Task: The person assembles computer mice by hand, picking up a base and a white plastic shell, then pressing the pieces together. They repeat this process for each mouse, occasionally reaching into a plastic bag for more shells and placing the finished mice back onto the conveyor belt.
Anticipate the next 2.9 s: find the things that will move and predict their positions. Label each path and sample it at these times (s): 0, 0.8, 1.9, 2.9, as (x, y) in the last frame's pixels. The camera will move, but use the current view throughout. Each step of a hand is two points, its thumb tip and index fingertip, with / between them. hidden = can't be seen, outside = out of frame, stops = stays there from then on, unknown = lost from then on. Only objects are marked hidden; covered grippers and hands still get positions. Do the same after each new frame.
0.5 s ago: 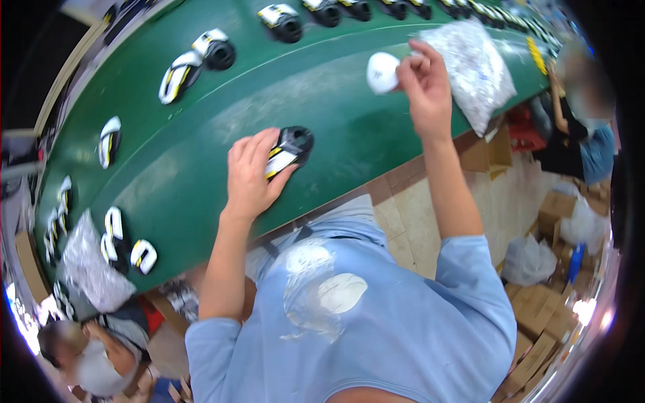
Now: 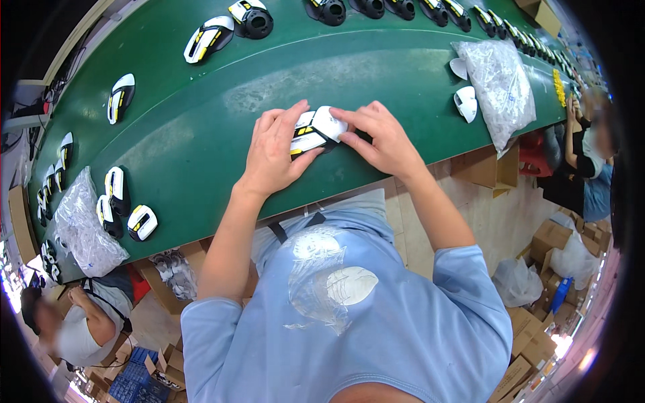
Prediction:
black mouse base with white and yellow trim: (312, 133) (316, 133) (139, 77) (134, 86)
white plastic mouse shell: (330, 122) (327, 128) (148, 66) (139, 69)
black mouse base with white and yellow trim: (251, 18) (251, 18) (251, 18) (293, 117)
left hand: (318, 149)/(307, 102) (329, 149)/(319, 111) (175, 56)/(146, 52) (320, 132)/(309, 98)
right hand: (344, 136)/(337, 112) (338, 139)/(328, 118) (441, 128)/(427, 150) (490, 75)/(492, 69)

